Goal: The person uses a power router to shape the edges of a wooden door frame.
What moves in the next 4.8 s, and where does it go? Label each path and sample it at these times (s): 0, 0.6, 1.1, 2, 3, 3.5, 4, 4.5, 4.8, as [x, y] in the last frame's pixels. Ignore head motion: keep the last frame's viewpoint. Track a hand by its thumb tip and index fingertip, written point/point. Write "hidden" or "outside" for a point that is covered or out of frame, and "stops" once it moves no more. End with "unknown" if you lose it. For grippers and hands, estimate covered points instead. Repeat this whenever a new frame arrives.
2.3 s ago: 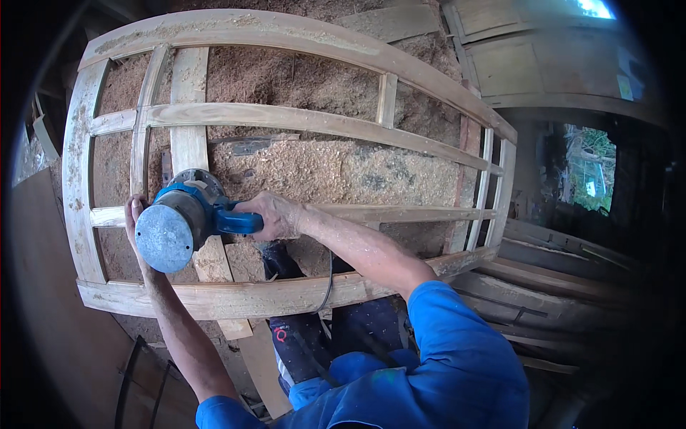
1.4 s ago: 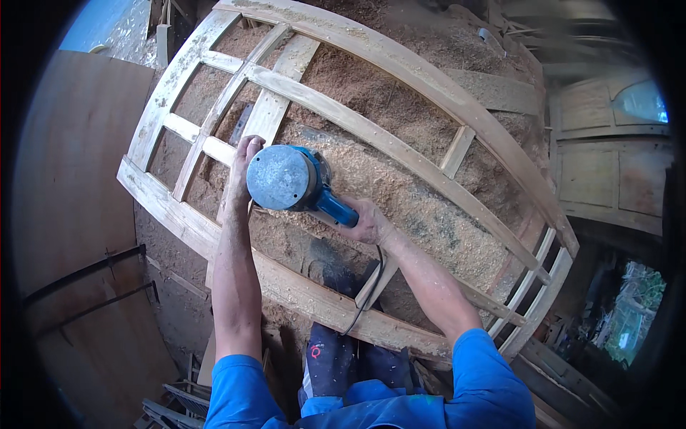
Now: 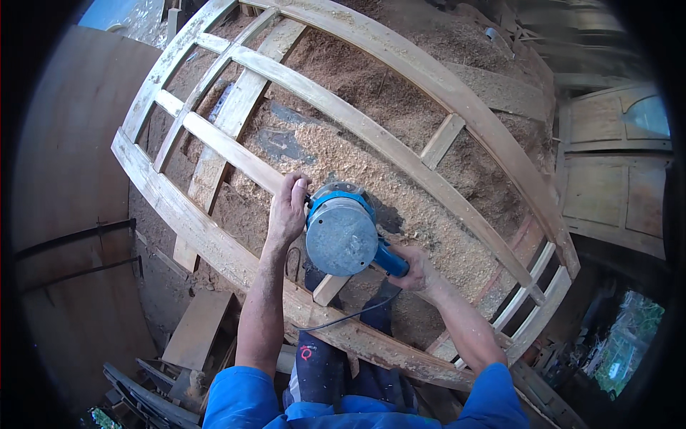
blue and silver power router: [344, 228] [305, 219] [274, 193] [231, 155] [191, 122] [250, 166] [316, 207] [351, 230] [374, 249]
left hand: [301, 179]/[307, 181] [263, 169]/[272, 172] [238, 151]/[248, 154] [202, 120]/[212, 125] [172, 103]/[176, 93] [222, 140]/[227, 126] [270, 168]/[275, 157] [316, 171]/[321, 175] [348, 191]/[352, 197]
right hand: [389, 279]/[382, 254] [367, 265]/[356, 242] [342, 242]/[330, 218] [286, 205]/[278, 185] [231, 168]/[228, 147] [298, 225]/[292, 196] [361, 272]/[358, 250] [383, 291]/[384, 271] [399, 307]/[399, 284]

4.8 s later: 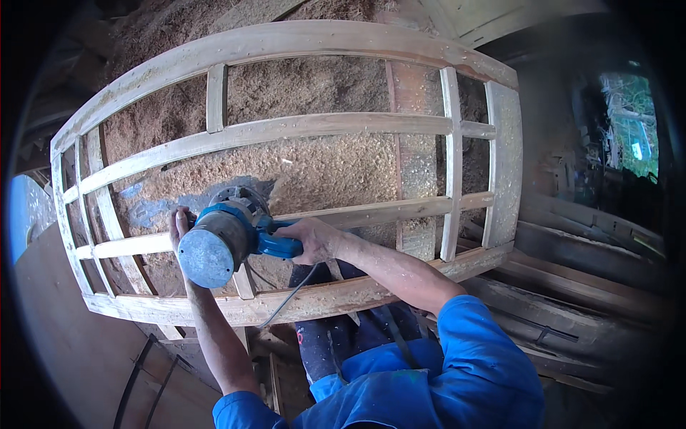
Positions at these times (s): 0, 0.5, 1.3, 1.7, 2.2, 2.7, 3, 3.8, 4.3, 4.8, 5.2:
blue and silver power router: [226, 234] [277, 229] [288, 236] [260, 236] [221, 242] [179, 245] [149, 250] [253, 232] [323, 219] [362, 217] [385, 215]
left hand: [177, 212]/[187, 210] [225, 203]/[234, 201] [232, 222]/[239, 218] [206, 230]/[214, 225] [175, 235]/[183, 230] [141, 242]/[150, 236] [136, 248]/[127, 240] [198, 211]/[208, 207] [270, 185]/[277, 185] [318, 176]/[324, 176] [351, 170]/[353, 172]
right hand: [292, 261]/[275, 242] [347, 254]/[327, 235] [363, 242]/[336, 227] [338, 239]/[310, 226] [295, 240]/[269, 228] [242, 245]/[222, 236] [206, 252]/[187, 240] [327, 254]/[309, 237] [383, 250]/[369, 233] [410, 253]/[398, 232] [422, 252]/[415, 234]

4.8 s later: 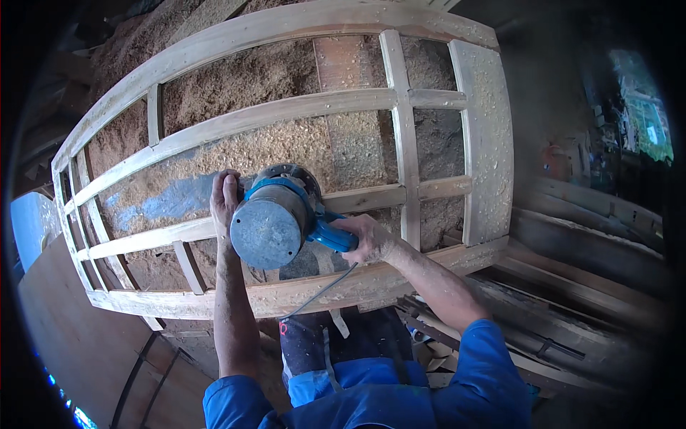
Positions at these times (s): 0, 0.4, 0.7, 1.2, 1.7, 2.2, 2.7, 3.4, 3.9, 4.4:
blue and silver power router: [278, 214] [305, 211] [313, 211] [327, 210] [337, 211] [314, 217] [291, 219] [260, 225] [241, 227] [226, 229]
left hand: [228, 175]/[238, 175] [258, 165]/[266, 167] [266, 164]/[274, 165] [282, 160]/[288, 160] [294, 159]/[298, 159] [264, 173]/[273, 174] [237, 186]/[247, 184] [205, 199]/[216, 199] [191, 206]/[201, 206] [180, 215]/[189, 214]
right hand: [344, 255]/[327, 230] [360, 253]/[350, 232] [367, 254]/[357, 232] [377, 255]/[370, 230] [384, 255]/[378, 230] [375, 252]/[362, 229] [360, 250]/[342, 228] [337, 250]/[314, 232] [319, 249]/[296, 233] [305, 251]/[281, 234]

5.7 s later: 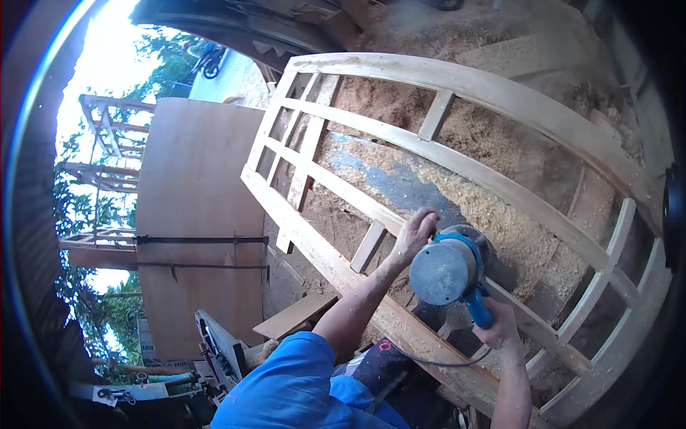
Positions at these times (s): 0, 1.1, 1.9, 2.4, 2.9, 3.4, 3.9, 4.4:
blue and silver power router: [451, 266] [512, 322] [526, 332] [524, 331] [526, 331] [528, 325] [513, 311] [503, 295]
left hand: [429, 219]/[434, 222] [526, 266]/[525, 268] [548, 276]/[546, 277] [548, 275]/[546, 278] [545, 277]/[543, 278] [543, 277]/[541, 274] [522, 262]/[521, 260] [511, 240]/[511, 241]
right hand: [473, 323]/[473, 307] [502, 377]/[515, 359] [509, 382]/[521, 367] [506, 379]/[517, 367] [506, 381]/[521, 363] [505, 380]/[517, 362] [497, 367]/[508, 348] [493, 353]/[504, 333]

